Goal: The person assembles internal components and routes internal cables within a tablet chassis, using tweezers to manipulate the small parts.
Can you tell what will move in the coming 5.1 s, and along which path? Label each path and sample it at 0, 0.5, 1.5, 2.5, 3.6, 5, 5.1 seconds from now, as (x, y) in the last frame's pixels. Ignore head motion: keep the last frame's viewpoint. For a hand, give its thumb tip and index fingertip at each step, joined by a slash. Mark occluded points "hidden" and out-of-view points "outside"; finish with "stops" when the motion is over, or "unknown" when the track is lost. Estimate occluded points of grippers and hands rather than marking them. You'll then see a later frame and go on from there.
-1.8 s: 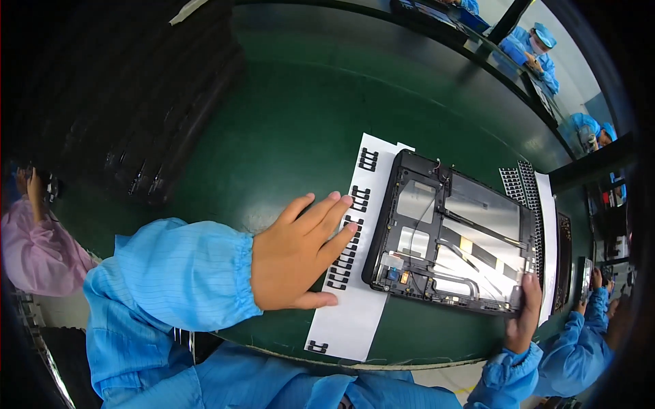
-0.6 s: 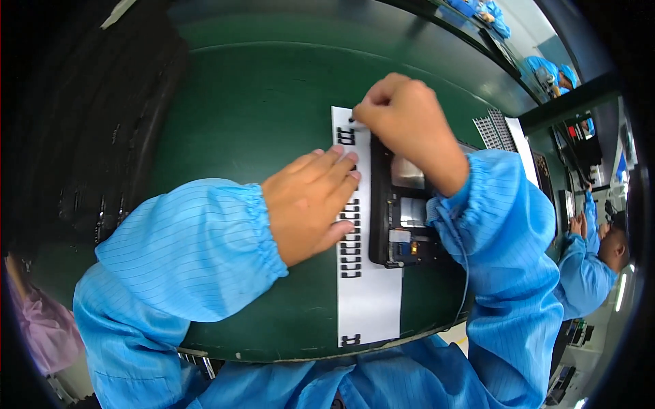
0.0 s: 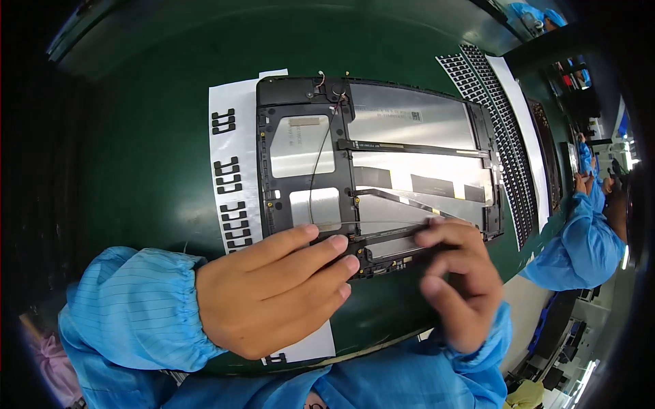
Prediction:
open black tablet chassis: (379, 172) (379, 171) (384, 172) (393, 201) (402, 173) (418, 168) (417, 168)
white sheet of black stickers: (254, 220) (254, 220) (254, 220) (271, 240) (291, 272) stops
small black sticker: (448, 277) (419, 273) (407, 267) hidden hidden hidden hidden
small black sticker: (281, 358) (281, 358) hidden (284, 360) (487, 250) (491, 244) (485, 241)
left hand: (310, 299)/(338, 286) (313, 302)/(340, 291) (352, 301)/(368, 280) (252, 332)/(270, 305) (348, 299)/(388, 282) (422, 280)/(441, 262) (421, 278)/(440, 260)
right hand: (425, 283)/(433, 273) (412, 284)/(423, 272) (416, 284)/(420, 267) (297, 350)/(296, 347) (480, 253)/(482, 248) (476, 256)/(487, 245) (470, 258)/(481, 246)

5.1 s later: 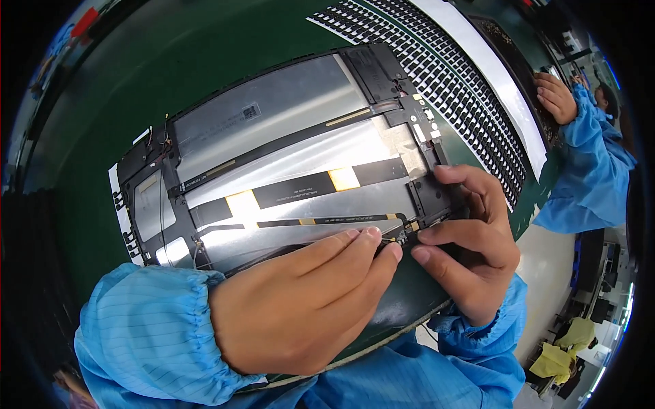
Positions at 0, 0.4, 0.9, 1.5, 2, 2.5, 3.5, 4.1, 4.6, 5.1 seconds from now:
open black tablet chassis: (287, 169) (290, 168) (293, 173) (293, 190) (272, 194) (297, 189) hidden hidden hidden hidden
stack of black chassis with pale tape: (36, 276) (36, 276) (36, 276) (36, 276) (36, 276) (36, 276) (36, 276) (36, 276) (36, 276) (22, 213)
small black sticker: (412, 239) (412, 236) (414, 218) hidden hidden hidden hidden hidden hidden hidden
left hand: (343, 298)/(364, 271) (351, 291)/(367, 268) (310, 293)/(353, 267) (246, 318)/(278, 286) (252, 303)/(276, 280) (230, 294)/(163, 244) unknown
right hand: (423, 251)/(430, 234) (422, 249)/(428, 234) (422, 225)/(429, 211) (416, 217)/(429, 207) (423, 214)/(433, 201) (443, 176)/(454, 134) unknown

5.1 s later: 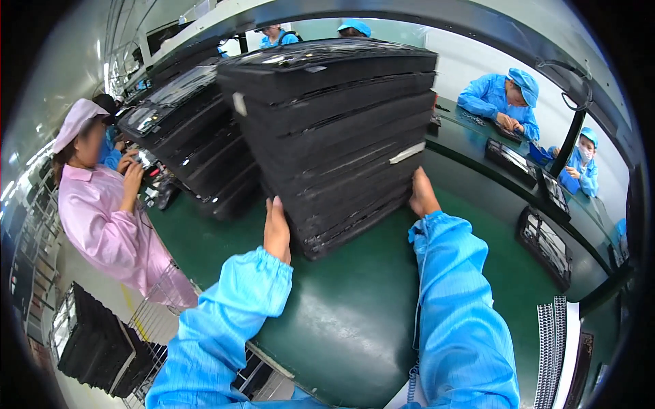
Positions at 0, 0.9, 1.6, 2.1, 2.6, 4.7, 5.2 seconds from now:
open black tablet chassis: (327, 61) (397, 66) (378, 60) (378, 60) (378, 60) hidden hidden
open black tablet chassis: (545, 245) (545, 245) (545, 245) (545, 245) (498, 223) (483, 341) (483, 341)
stack of black chassis with pale tape: (336, 153) (397, 133) (378, 120) (372, 115) stops
white sheet of black stickers: (407, 396) (407, 396) (407, 396) (424, 345) (393, 337) (403, 362) (399, 346)
small black sticker: hidden hidden hidden (439, 287) (439, 287) (415, 301) (500, 338)
left hand: (269, 201)/(281, 195) (361, 154)/(342, 160) (406, 192)/(390, 166) (399, 352)/(422, 321) (458, 261)/(466, 234) (389, 363)/(412, 325) (371, 348)/(407, 318)
right hand: (413, 162)/(401, 161) (457, 176)/(446, 171) (436, 166)/(435, 173) (542, 253)/(533, 253) (536, 253)/(539, 258) (420, 304)/(429, 305) (504, 334)/(504, 335)

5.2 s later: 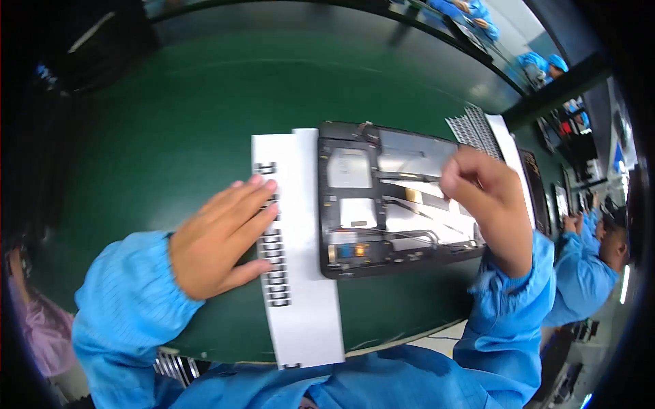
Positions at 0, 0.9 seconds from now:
white sheet of black stickers: (289, 251) (278, 230)
small black sticker: (445, 196) (421, 258)
left hand: (258, 267)/(277, 207) (343, 295)/(365, 283)
right hand: (444, 182)/(443, 183) (431, 278)/(430, 274)

